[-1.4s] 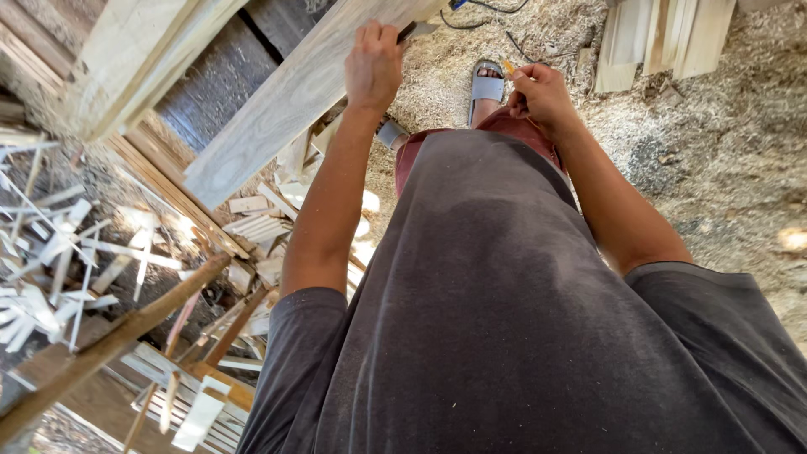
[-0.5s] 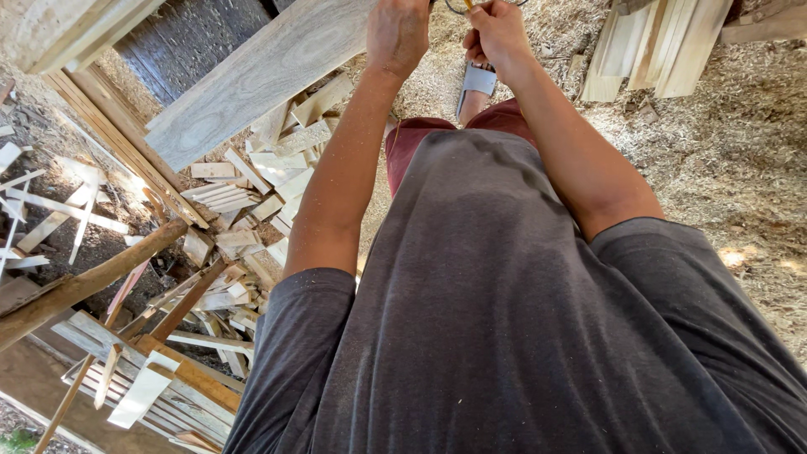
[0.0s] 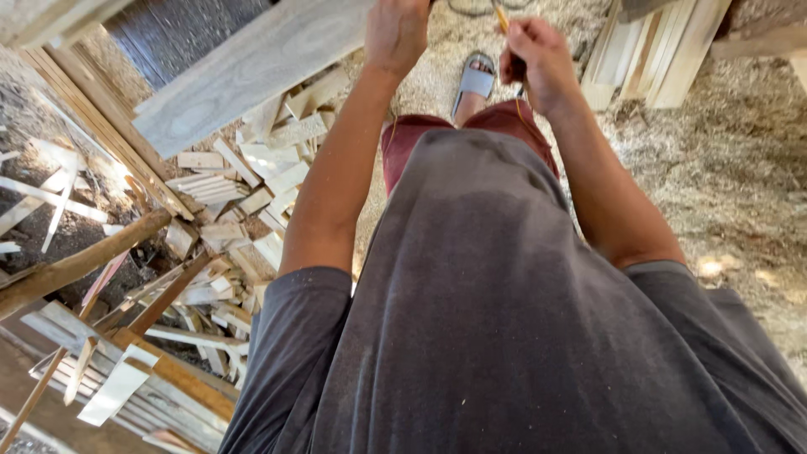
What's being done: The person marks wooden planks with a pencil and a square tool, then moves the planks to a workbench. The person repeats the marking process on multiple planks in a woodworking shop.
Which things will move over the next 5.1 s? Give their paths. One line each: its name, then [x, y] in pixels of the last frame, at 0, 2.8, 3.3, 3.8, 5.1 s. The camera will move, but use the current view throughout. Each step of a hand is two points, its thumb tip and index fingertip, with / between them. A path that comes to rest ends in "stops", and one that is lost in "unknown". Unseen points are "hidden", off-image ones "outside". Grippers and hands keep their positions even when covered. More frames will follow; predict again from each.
yellow pencil: [502, 19] hidden hidden [412, 88] [372, 84]
right hand: [517, 26]/[505, 33] [414, 72]/[405, 89] unknown

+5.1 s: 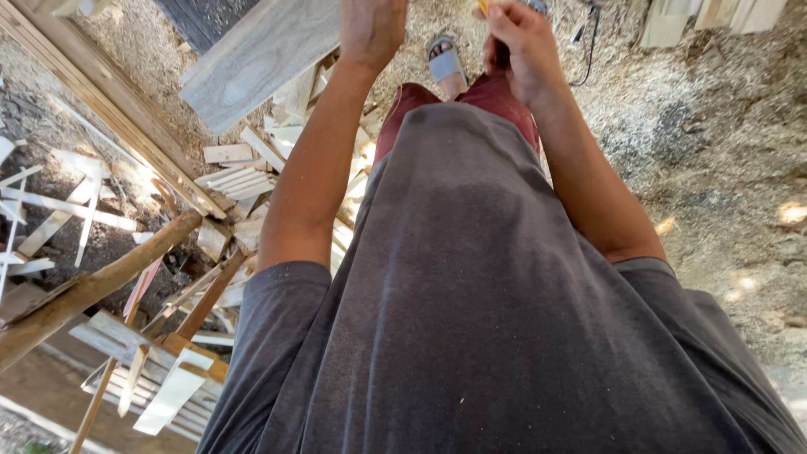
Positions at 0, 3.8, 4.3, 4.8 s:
yellow pencil: [483, 6] [398, 41] [378, 33] [303, 20]
metal try square with black handle: hidden [361, 27] [362, 78] [337, 16]
left hand: [402, 2]/[397, 6] [351, 51]/[349, 49] [372, 58]/[371, 58] outside/[338, 13]
right hand: [494, 13]/[481, 22] [410, 53]/[406, 54] [387, 17]/[383, 25] [336, 28]/[331, 21]

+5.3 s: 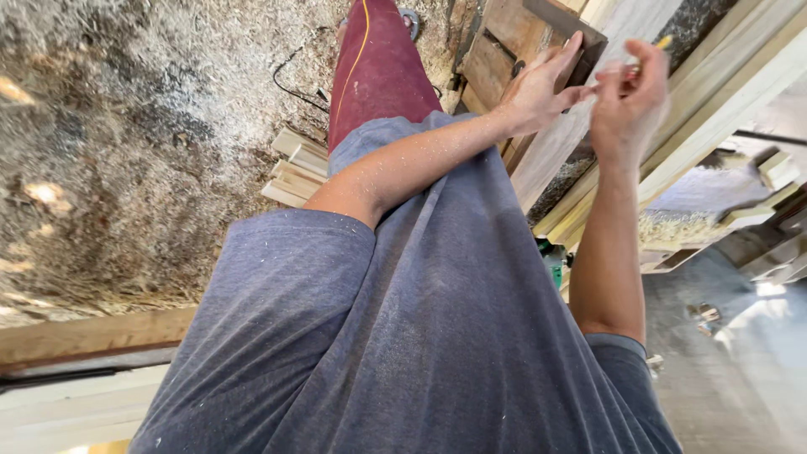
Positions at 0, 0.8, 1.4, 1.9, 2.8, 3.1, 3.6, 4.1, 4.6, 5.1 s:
yellow pencil: [661, 45] [623, 21] [619, 21] [619, 23] [615, 19] [601, 3] [673, 5] outside outside outside
metal try square with black handle: [576, 30] [578, 29] [577, 29] [577, 31] [574, 26] [570, 24] outside outside outside outside
left hand: [586, 94]/[577, 31] [596, 96]/[582, 33] [597, 97]/[584, 32] [595, 99]/[582, 35] [595, 94]/[583, 34] [591, 95]/[582, 34] [616, 55]/outside [633, 35]/outside [635, 33]/outside [647, 15]/outside
right hand: [617, 65]/[625, 50] [617, 24]/[614, 19] [617, 21]/[613, 20] [616, 21]/[611, 21] [611, 20]/[608, 19] [610, 6]/[623, 16] outside/[699, 6] outside outside outside

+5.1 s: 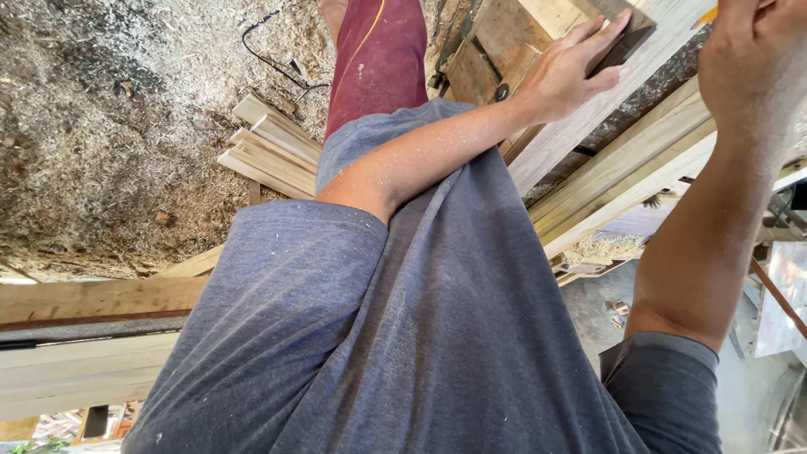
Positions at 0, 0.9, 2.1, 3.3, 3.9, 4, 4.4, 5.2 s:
yellow pencil: [707, 16] hidden hidden outside hidden hidden hidden hidden
metal try square with black handle: [632, 21] outside [666, 4] outside outside outside outside outside
left hand: [622, 73]/[626, 7] [657, 43]/outside [655, 50]/outside outside outside outside outside outside
right hand: [761, 17]/[737, 42] outside outside/[720, 11] outside outside outside outside outside

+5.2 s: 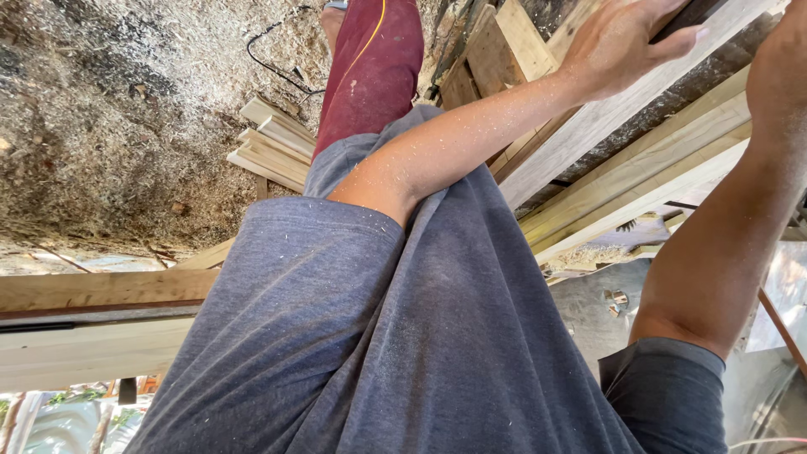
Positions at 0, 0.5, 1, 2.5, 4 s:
yellow pencil: hidden hidden hidden [543, 225] [592, 252]
metal try square with black handle: [688, 16] [702, 1] [649, 26] [291, 19] [224, 66]
wide grayish wooden plank: [627, 101] [627, 101] [627, 101] [512, 143] [563, 175]
left hand: [693, 41]/[696, 1] [698, 35]/outside [667, 33]/[651, 35] [310, 37]/[297, 18] [265, 85]/[247, 74]
right hand: [795, 27]/[796, 10] [772, 8]/outside unknown

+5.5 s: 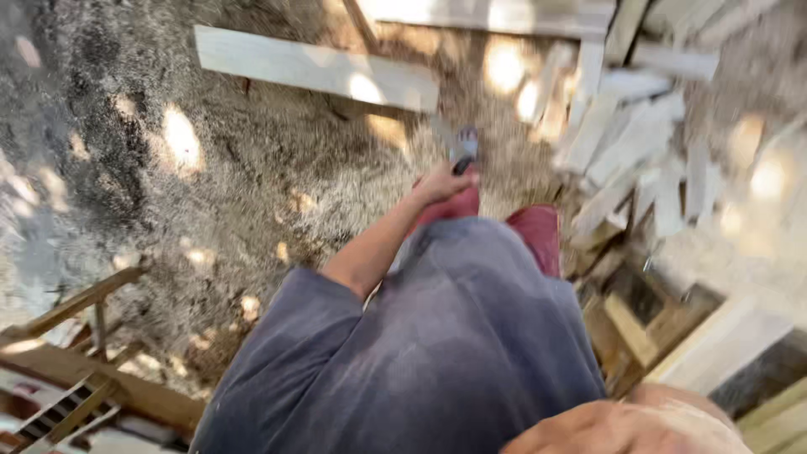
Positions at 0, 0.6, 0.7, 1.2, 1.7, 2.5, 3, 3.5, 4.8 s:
yellow pencil: hidden hidden outside outside outside [575, 135] [560, 383] outside outside
metal try square with black handle: [451, 145] [431, 118] [433, 101] [428, 99] [434, 79] [505, 59] [543, 258] [755, 292] [776, 277]
pale wooden plank with brown streaks: outside outside outside outside outside [545, 51] [565, 293] [626, 414] [678, 414]
left hand: [478, 177]/[460, 172] [464, 138]/[450, 149] [476, 127]/[462, 142] [479, 90]/[470, 98] [473, 82]/[462, 91] [530, 61]/[518, 71] [570, 271]/[552, 270] [792, 327]/[775, 300] [747, 291]/[742, 276]
right hand: [705, 447]/outside [592, 44]/[596, 49] [577, 9]/[585, 13] outside outside [552, 157]/[560, 157] [501, 340]/[566, 365] [533, 425]/[584, 450] [606, 453]/outside

